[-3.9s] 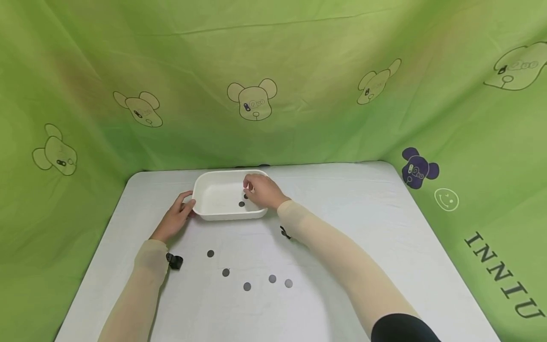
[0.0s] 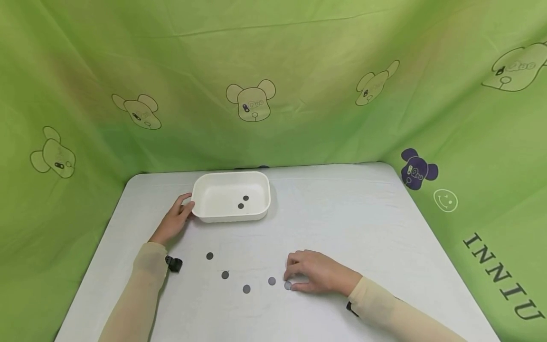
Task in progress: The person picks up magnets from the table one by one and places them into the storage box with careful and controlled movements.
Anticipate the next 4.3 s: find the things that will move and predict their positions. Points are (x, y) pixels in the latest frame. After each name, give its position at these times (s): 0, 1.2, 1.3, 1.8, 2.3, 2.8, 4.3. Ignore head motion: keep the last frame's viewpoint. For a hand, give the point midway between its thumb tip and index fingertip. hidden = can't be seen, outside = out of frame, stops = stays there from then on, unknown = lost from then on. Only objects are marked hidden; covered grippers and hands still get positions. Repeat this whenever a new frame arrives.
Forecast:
small round dark magnet: (288, 285) (288, 286) (288, 285) (290, 287) (291, 286) (289, 285) (270, 232)
right hand: (303, 284) (302, 285) (302, 286) (305, 286) (306, 286) (306, 282) (287, 230)

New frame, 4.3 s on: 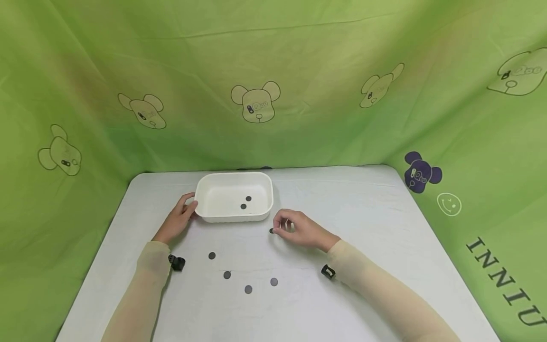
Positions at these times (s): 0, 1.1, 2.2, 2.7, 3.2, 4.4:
small round dark magnet: (272, 231) (256, 203) (250, 201) (246, 201) (242, 199) (239, 197)
right hand: (289, 230) (273, 204) (266, 202) (262, 200) (259, 198) (256, 197)

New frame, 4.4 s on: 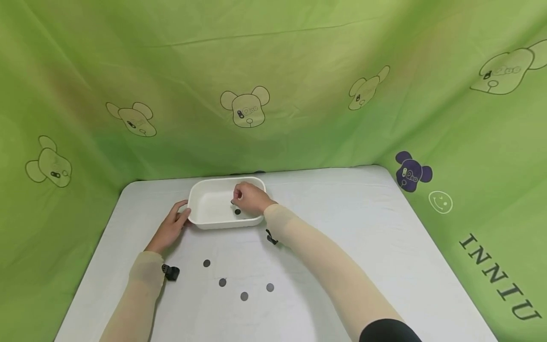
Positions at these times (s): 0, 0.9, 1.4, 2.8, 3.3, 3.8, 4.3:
right hand: (249, 201) (250, 204) (249, 201) (256, 209) (269, 230) (280, 252) (285, 279)

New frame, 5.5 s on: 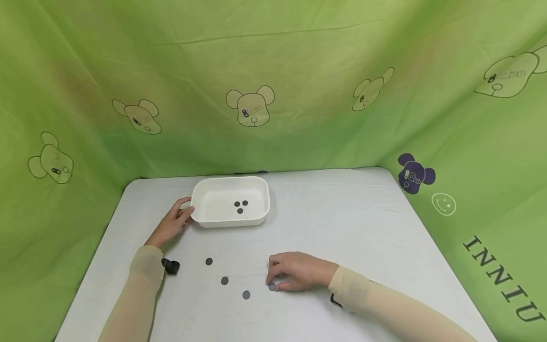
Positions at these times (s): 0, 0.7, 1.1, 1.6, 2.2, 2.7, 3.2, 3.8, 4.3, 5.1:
small round dark magnet: (272, 286) (272, 286) (273, 285) (275, 286) (273, 280) (267, 261) (260, 244) (254, 225) (250, 212) (245, 208)
right hand: (286, 287) (286, 286) (288, 285) (290, 285) (288, 277) (284, 260) (277, 244) (271, 224) (267, 212) (262, 208)

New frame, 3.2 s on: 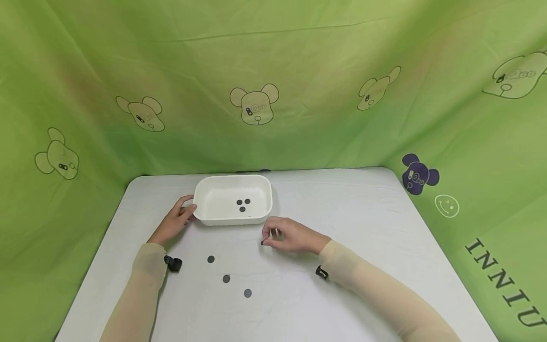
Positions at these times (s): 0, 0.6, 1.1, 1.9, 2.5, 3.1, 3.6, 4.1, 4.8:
small round dark magnet: (262, 243) (257, 223) (252, 211) stops
right hand: (279, 243) (274, 223) (269, 211) (264, 207) (264, 207) (265, 208) (266, 208) (265, 207) (262, 203)

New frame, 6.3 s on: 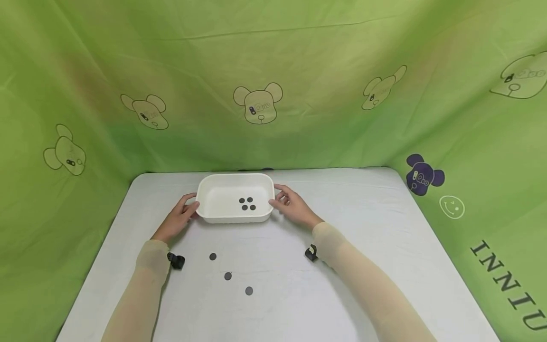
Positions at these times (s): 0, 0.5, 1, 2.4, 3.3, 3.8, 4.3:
left hand: (213, 198) (213, 198) (212, 197) (219, 229) (226, 254) stops

